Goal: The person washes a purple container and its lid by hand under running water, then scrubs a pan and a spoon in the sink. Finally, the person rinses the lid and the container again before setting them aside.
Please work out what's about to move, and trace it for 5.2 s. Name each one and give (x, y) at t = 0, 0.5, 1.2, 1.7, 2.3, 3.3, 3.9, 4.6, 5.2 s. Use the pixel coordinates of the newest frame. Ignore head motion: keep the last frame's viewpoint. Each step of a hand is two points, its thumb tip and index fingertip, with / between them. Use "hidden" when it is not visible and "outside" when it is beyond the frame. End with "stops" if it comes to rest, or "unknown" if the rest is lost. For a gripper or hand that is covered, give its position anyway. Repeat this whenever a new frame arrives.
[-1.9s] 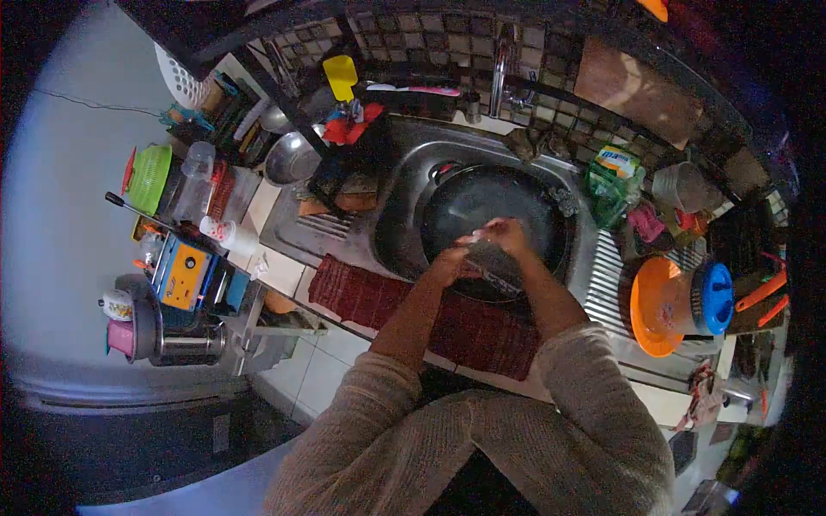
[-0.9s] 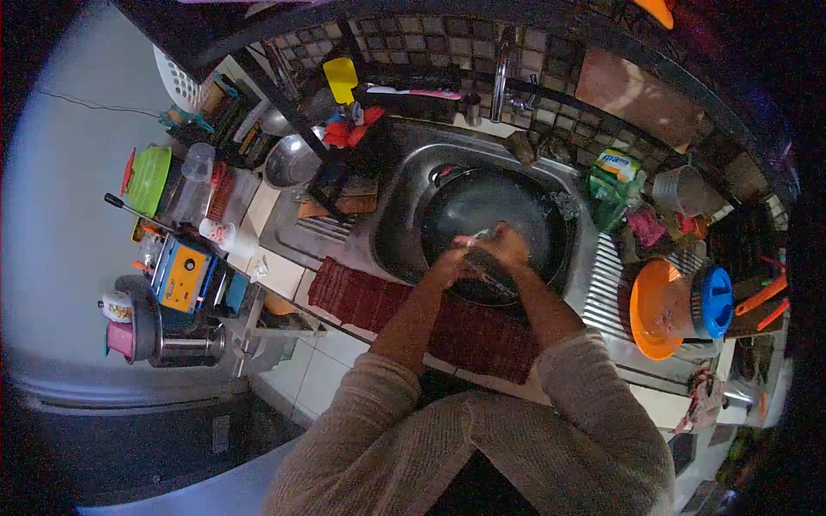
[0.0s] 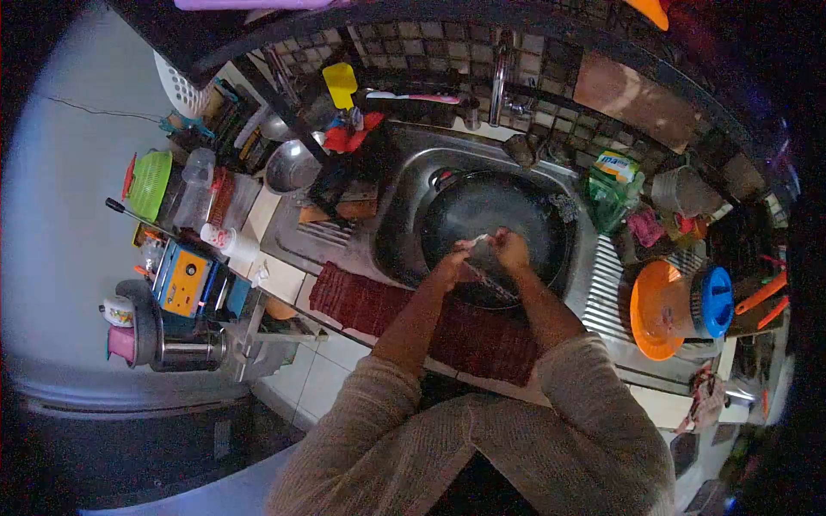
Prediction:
clear rectangular plastic lid: (492, 267) (493, 266) (485, 266) (479, 264) (442, 246) (473, 258) (477, 261) (466, 271) (473, 265)
left hand: (469, 252)/(473, 243) (469, 254)/(474, 244) (469, 252)/(474, 241) (468, 250)/(476, 250) (474, 270)/(478, 247) (469, 261)/(472, 231) (470, 265)/(473, 232) (467, 236)/(471, 218) (459, 231)/(460, 229)
right hand: (489, 237)/(498, 240) (486, 240)/(495, 242) (478, 238)/(491, 235) (482, 240)/(491, 235) (457, 240)/(457, 228) (482, 235)/(492, 238) (476, 238)/(492, 241) (486, 280)/(496, 279) (496, 273)/(500, 265)

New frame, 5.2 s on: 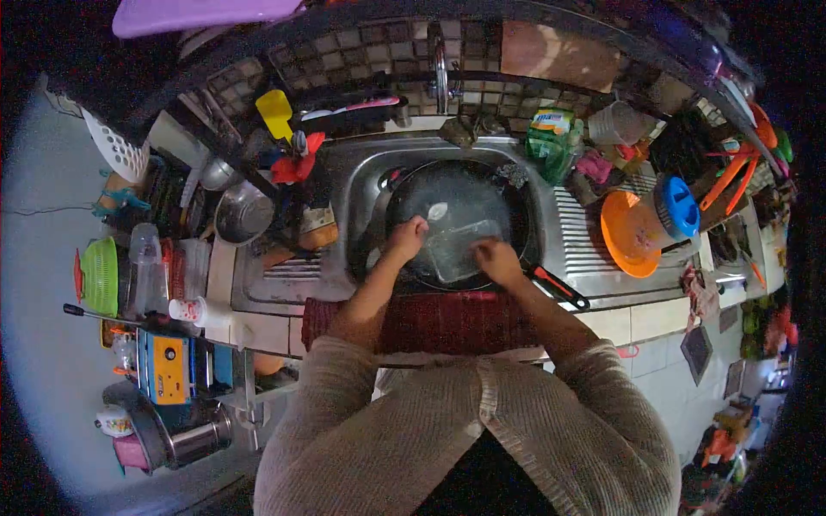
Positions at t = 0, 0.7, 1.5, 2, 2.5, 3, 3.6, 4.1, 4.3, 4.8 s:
clear rectangular plastic lid: (461, 250) (471, 224) stops
metal spoon: (431, 218) (478, 231) (469, 233) (451, 249) (464, 256) stops
left hand: (424, 227)/(424, 224) (460, 259)/(454, 261) (455, 257)/(450, 253) (452, 250)/(441, 236) (457, 259)/(454, 255) (455, 255)/(456, 259) (457, 257)/(451, 261) (443, 257)/(436, 243) (447, 264)/(441, 251) (456, 250)/(454, 250)
right hand: (475, 253)/(475, 244) (467, 237)/(467, 237) (469, 230)/(465, 229) (446, 247)/(452, 255) (473, 262)/(480, 257) (470, 262)/(479, 259) (472, 263)/(478, 262) (482, 260)/(487, 257) (480, 261)/(484, 261) (477, 255)/(479, 255)

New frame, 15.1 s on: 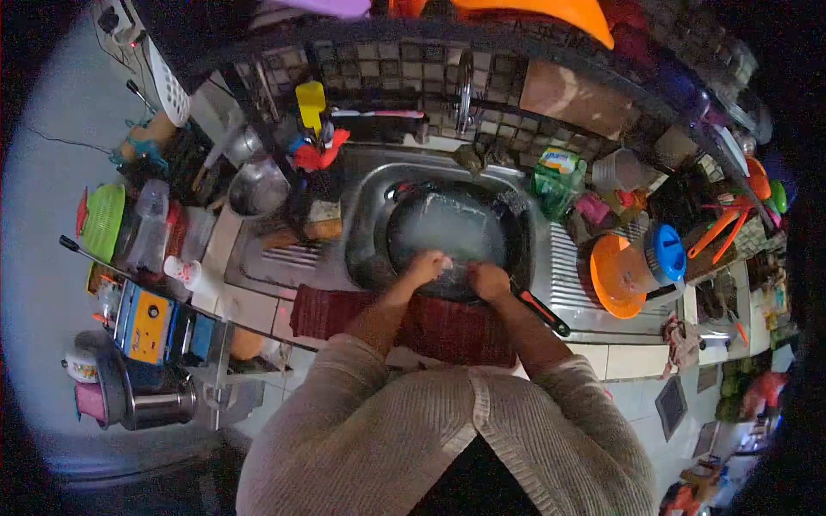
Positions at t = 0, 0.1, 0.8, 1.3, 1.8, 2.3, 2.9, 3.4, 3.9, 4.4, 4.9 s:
metal spoon: (461, 266) (459, 263) (454, 238) (455, 240) (456, 247) (457, 249) (471, 247) stops
left hand: (445, 264)/(446, 260) (442, 259)/(446, 254) (454, 214)/(462, 217) (452, 216)/(460, 220) (448, 222)/(461, 233) (445, 224)/(460, 229) (433, 244)/(437, 238) (451, 233)/(449, 231) (443, 226)/(445, 223) stops
right hand: (470, 272)/(474, 272) (470, 269)/(473, 267) (449, 250)/(446, 251) (456, 252)/(452, 253) (454, 255)/(452, 252) (459, 261)/(456, 262) (478, 259)/(474, 257) stops

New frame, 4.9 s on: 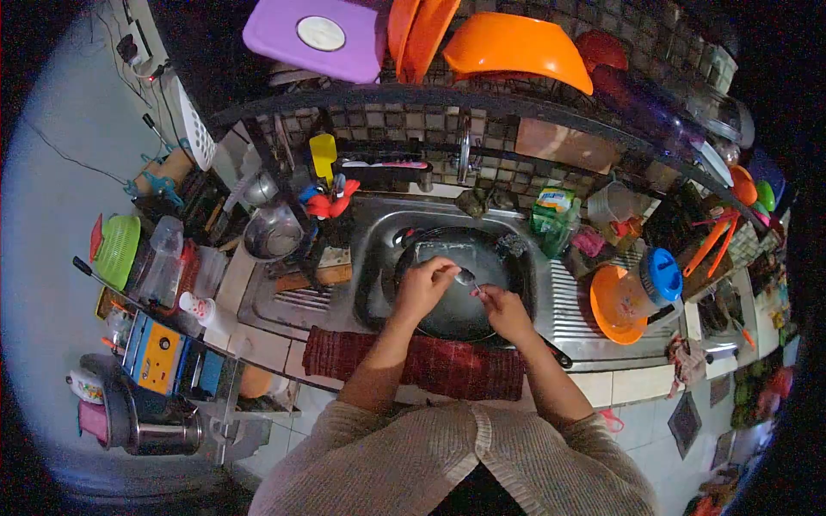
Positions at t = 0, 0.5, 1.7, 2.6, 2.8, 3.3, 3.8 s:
clear rectangular plastic lid: (444, 257) (444, 257) (444, 257) (450, 254) (462, 283) (464, 272) (467, 277)
left hand: (452, 270)/(449, 267) (454, 273)/(454, 269) (449, 304)/(448, 299) (429, 274)/(433, 274) (429, 284)/(430, 284) (450, 298)/(453, 293) (449, 293)/(446, 286)
right hand: (484, 298)/(479, 296) (482, 296)/(477, 294) (484, 322)/(485, 316) (487, 312)/(485, 303) (468, 295)/(465, 281) (475, 293)/(474, 275) (487, 296)/(489, 298)

